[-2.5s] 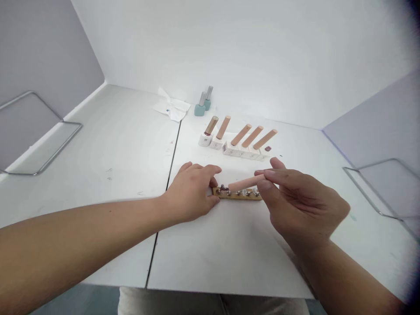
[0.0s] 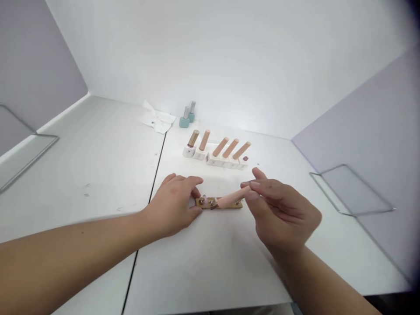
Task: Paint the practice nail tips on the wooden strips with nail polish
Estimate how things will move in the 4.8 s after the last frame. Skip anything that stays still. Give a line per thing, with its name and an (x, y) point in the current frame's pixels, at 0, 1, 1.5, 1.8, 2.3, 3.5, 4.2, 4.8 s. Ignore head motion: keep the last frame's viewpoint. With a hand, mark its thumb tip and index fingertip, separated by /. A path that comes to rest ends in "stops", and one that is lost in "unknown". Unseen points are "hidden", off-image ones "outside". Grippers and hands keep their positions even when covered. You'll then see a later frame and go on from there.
pink nail polish brush cap: (233, 198) (274, 144) (265, 147) (262, 148) (256, 151) (252, 155) (251, 155) (262, 149)
right hand: (247, 195)/(253, 188) (292, 136)/(292, 136) (278, 141)/(276, 142) (276, 144)/(268, 146) (268, 147)/(262, 148) (263, 148)/(260, 149) (262, 149)/(257, 152) (277, 144)/(271, 146)

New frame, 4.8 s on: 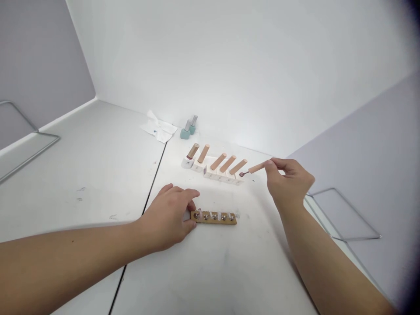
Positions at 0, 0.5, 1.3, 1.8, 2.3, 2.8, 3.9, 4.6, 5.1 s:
pink nail polish brush cap: (257, 167) (270, 170) (240, 202) (231, 205) (230, 212) (229, 206) (232, 215) (230, 213) (231, 207)
right hand: (271, 164)/(265, 165) (286, 166)/(287, 163) (254, 202)/(261, 197) (241, 206)/(247, 202) (242, 210)/(250, 204) (240, 207)/(245, 202) (244, 210)/(250, 205) (242, 210)/(247, 204) (243, 208)/(247, 202)

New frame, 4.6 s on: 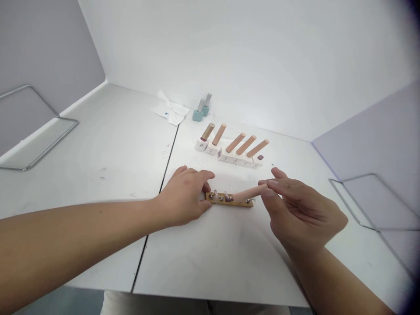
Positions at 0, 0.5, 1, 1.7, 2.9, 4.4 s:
pink nail polish brush cap: (249, 193) (250, 188) (251, 184) (252, 185) (251, 192) (249, 192)
right hand: (263, 191)/(272, 184) (264, 189)/(271, 181) (264, 184)/(271, 178) (267, 183)/(273, 177) (264, 190)/(273, 184) (262, 192)/(272, 183)

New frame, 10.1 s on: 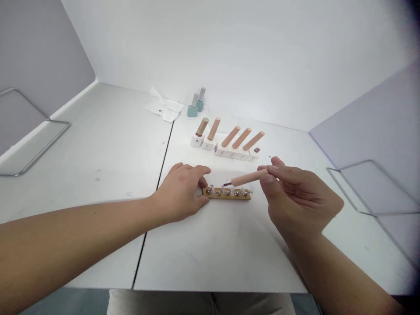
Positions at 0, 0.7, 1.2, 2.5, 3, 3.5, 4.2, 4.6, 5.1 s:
right hand: (261, 178)/(269, 171) (259, 182)/(267, 175) (263, 177)/(270, 171) (258, 172)/(258, 170) (255, 170)/(256, 169) (257, 166)/(252, 171) (254, 172)/(257, 167) (254, 180)/(259, 174) (256, 183)/(260, 178)

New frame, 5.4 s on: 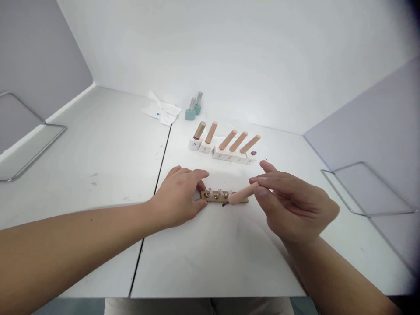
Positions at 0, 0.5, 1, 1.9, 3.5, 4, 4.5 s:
pink nail polish brush cap: (242, 194) (241, 188) (242, 182) (247, 184) (297, 146) (276, 140) (262, 148)
right hand: (255, 188)/(261, 181) (253, 185)/(258, 179) (257, 182)/(261, 174) (262, 183)/(270, 174) (323, 139)/(327, 138) (294, 135)/(287, 136) (276, 142)/(271, 143)

